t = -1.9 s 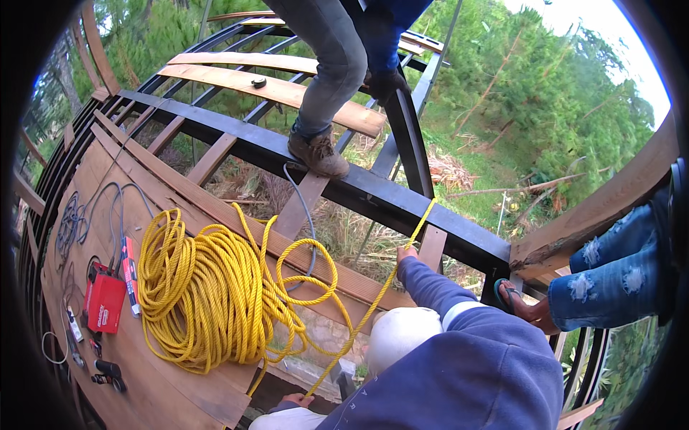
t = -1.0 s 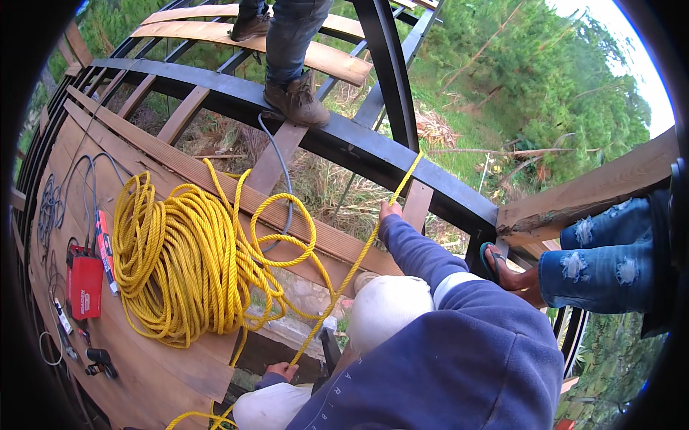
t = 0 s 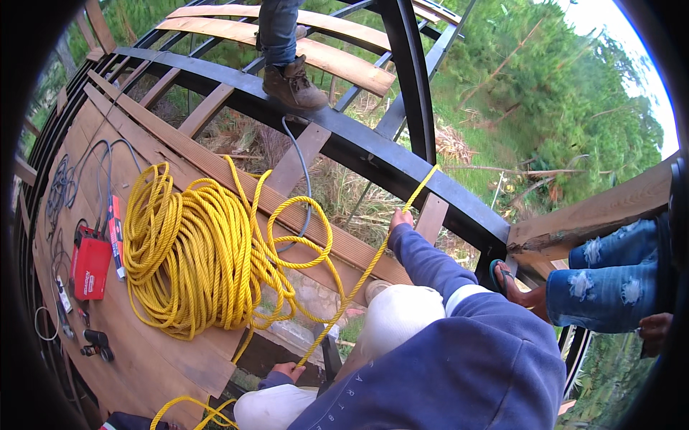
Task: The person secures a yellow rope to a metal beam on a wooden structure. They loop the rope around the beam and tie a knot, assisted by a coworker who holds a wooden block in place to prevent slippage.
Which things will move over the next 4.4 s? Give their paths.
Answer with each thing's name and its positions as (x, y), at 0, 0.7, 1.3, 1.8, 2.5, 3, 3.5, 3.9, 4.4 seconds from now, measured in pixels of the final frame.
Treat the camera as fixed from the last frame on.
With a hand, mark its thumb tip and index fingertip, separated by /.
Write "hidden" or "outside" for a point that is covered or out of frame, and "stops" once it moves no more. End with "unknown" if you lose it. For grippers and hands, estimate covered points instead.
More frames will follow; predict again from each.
yellow rope: (353, 292) (353, 293) (341, 290) (373, 299) (391, 321) (413, 319) (345, 307) (339, 240) (376, 149)
left hand: (303, 368)/(295, 372) (310, 359)/(301, 361) (276, 378)/(267, 378) (303, 376)/(290, 377) (353, 396)/(334, 405) (372, 379)/(353, 385) (324, 375)/(311, 395) (245, 333)/(235, 342) (344, 188)/(329, 190)
right hand: (398, 207)/(399, 216) (402, 204)/(401, 213) (390, 214)/(387, 217) (406, 217)/(404, 222) (412, 248)/(409, 256) (444, 240)/(439, 246) (372, 234)/(371, 238) (551, 208)/(546, 205) (511, 224)/(508, 227)

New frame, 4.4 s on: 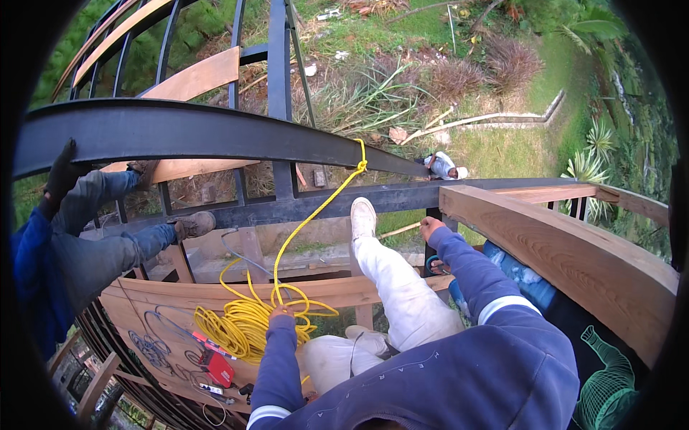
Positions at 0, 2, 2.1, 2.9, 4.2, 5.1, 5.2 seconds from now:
yellow rope: (289, 242) (356, 203) (354, 199) (347, 196) (302, 155) (304, 149) (308, 147)
long black steel I-beam: (237, 135) (237, 135) (237, 135) (237, 135) (284, 132) (283, 129) (289, 128)
left hand: (291, 308)/(286, 309) (208, 120)/(197, 129) (207, 120)/(197, 128) (211, 117)/(200, 126) (300, 160)/(297, 159) (85, 164)/(89, 166) (94, 148)/(95, 153)
right hand: (421, 228)/(422, 224) (358, 166)/(360, 162) (356, 165)/(358, 159) (345, 162)/(346, 160) (304, 161)/(307, 148) (301, 157)/(303, 156) (306, 156)/(308, 156)

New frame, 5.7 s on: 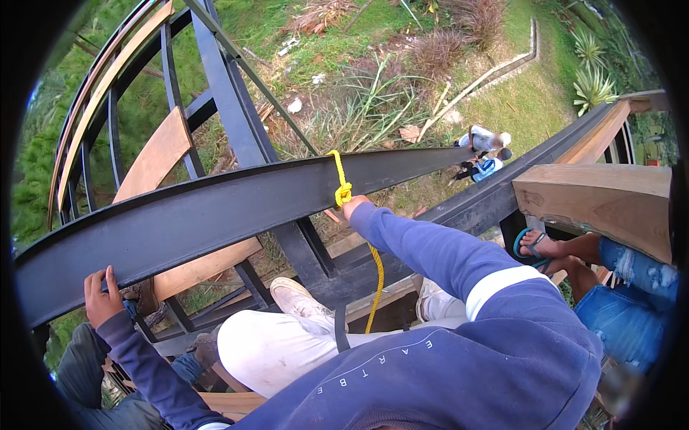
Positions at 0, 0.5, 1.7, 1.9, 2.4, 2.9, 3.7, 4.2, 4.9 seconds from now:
yellow rope: (375, 256) (396, 247) (423, 244) (421, 240) (420, 237) (437, 236) (427, 241) (426, 241) (413, 241)
long black steel I-beam: (248, 202) (263, 202) (311, 202) (313, 204) (322, 199) (247, 243) (335, 207) (332, 203) (330, 209)
left hand: (105, 270)/(101, 273) (180, 272)/(168, 272) (288, 247)/(279, 247) (287, 248)/(279, 246) (295, 251)/(287, 247) (296, 253)/(296, 247) (293, 261)/(286, 258) (295, 260)/(289, 258) (302, 255)/(298, 254)
right hand: (343, 204)/(347, 205) (375, 197)/(379, 198) (418, 193)/(421, 194) (426, 187)/(426, 192) (425, 192)/(428, 195) (439, 195)/(442, 193) (425, 207)/(429, 205) (424, 209)/(429, 206) (406, 200)/(402, 202)

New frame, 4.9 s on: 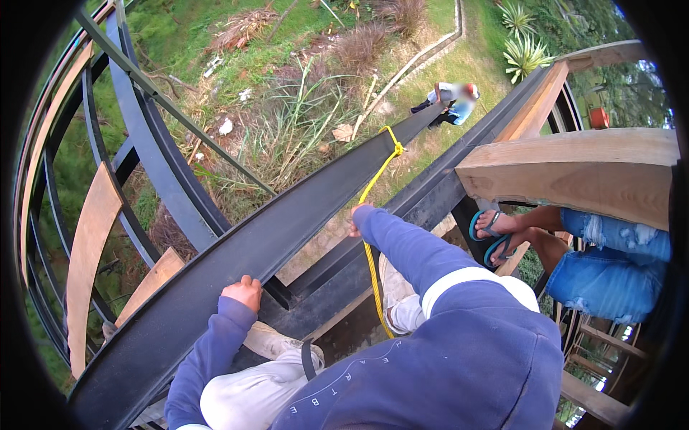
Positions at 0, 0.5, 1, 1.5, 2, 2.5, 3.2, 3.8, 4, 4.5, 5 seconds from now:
yellow rope: (367, 249) (386, 243) (394, 236) (386, 241) (386, 241) (384, 235) (263, 238) (131, 158) (155, 293) (69, 257) (85, 210)
long black steel I-beam: (274, 236) (269, 251) (246, 279) (288, 238) (283, 247) (284, 243) (283, 242) (223, 319) stops
left hand: (256, 293)/(251, 293) (262, 299)/(260, 301) (237, 338)/(231, 340) (241, 334)/(232, 338) (241, 332)/(231, 335) (241, 338)/(232, 341) (241, 338)/(230, 339) (164, 318)/(154, 291) outside/(112, 421) unknown
right hand: (352, 209)/(348, 211) (385, 220)/(385, 210) (397, 213)/(397, 206) (392, 201)/(395, 198) (379, 194)/(376, 199) (380, 185)/(378, 193) (195, 330)/(198, 334) (115, 283)/(117, 273) (261, 224)/(258, 154) (197, 288)/(226, 286) (261, 159)/(294, 175)

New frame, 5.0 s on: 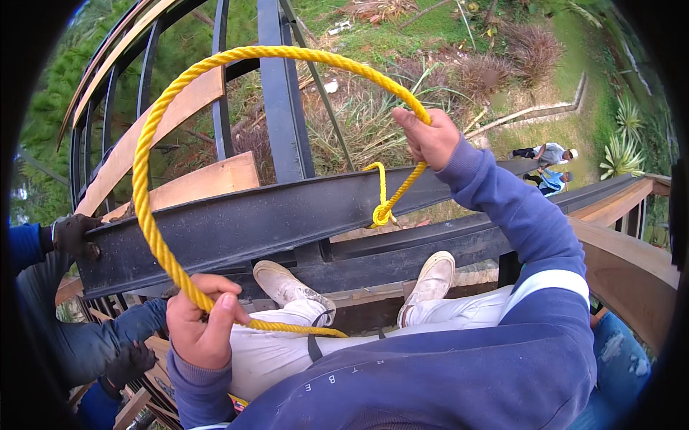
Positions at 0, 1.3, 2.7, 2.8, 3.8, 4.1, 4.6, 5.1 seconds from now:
yellow rope: (231, 55) (339, 124) (387, 175) (381, 174) (362, 147) (360, 147) (355, 152) (356, 190)
left hand: (227, 295)/(230, 291) (280, 255)/(275, 254) (364, 329)/(344, 311) (361, 327)/(340, 311) (344, 336)/(339, 324) (343, 339)/(341, 324) (348, 336)/(341, 325) (308, 271)/(301, 278)
right hand: (397, 114)/(413, 142) (459, 124)/(464, 144) (433, 108)/(438, 122) (432, 108)/(439, 125) (421, 120)/(417, 132) (420, 122)/(418, 136) (422, 120)/(419, 132) (415, 157)/(429, 164)

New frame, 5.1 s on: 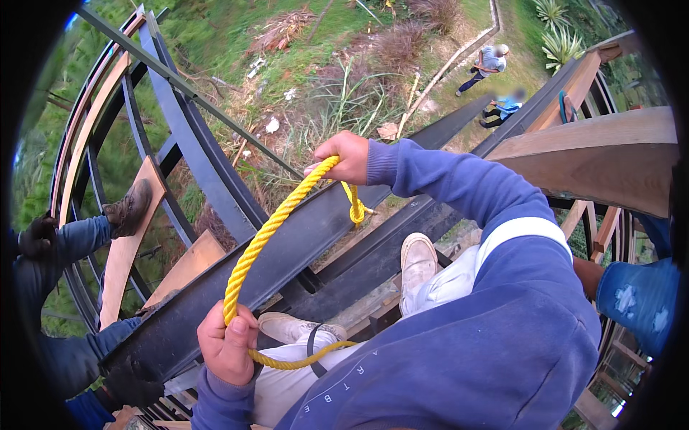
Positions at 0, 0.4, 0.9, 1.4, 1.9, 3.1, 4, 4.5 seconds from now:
yellow rope: (262, 236) (239, 249) (259, 281) (256, 267) (229, 273) (224, 269) (209, 283) (222, 304)
left hand: (237, 319)/(249, 325) (192, 357)/(209, 341) (177, 398)/(192, 386) (184, 386)/(191, 360) (186, 359)/(199, 346) (164, 359)/(182, 354) (180, 347)/(198, 345) (215, 377)/(222, 368)
right hand: (311, 175)/(331, 172) (321, 200)/(327, 190) (372, 198)/(374, 190) (393, 163)/(399, 158) unknown

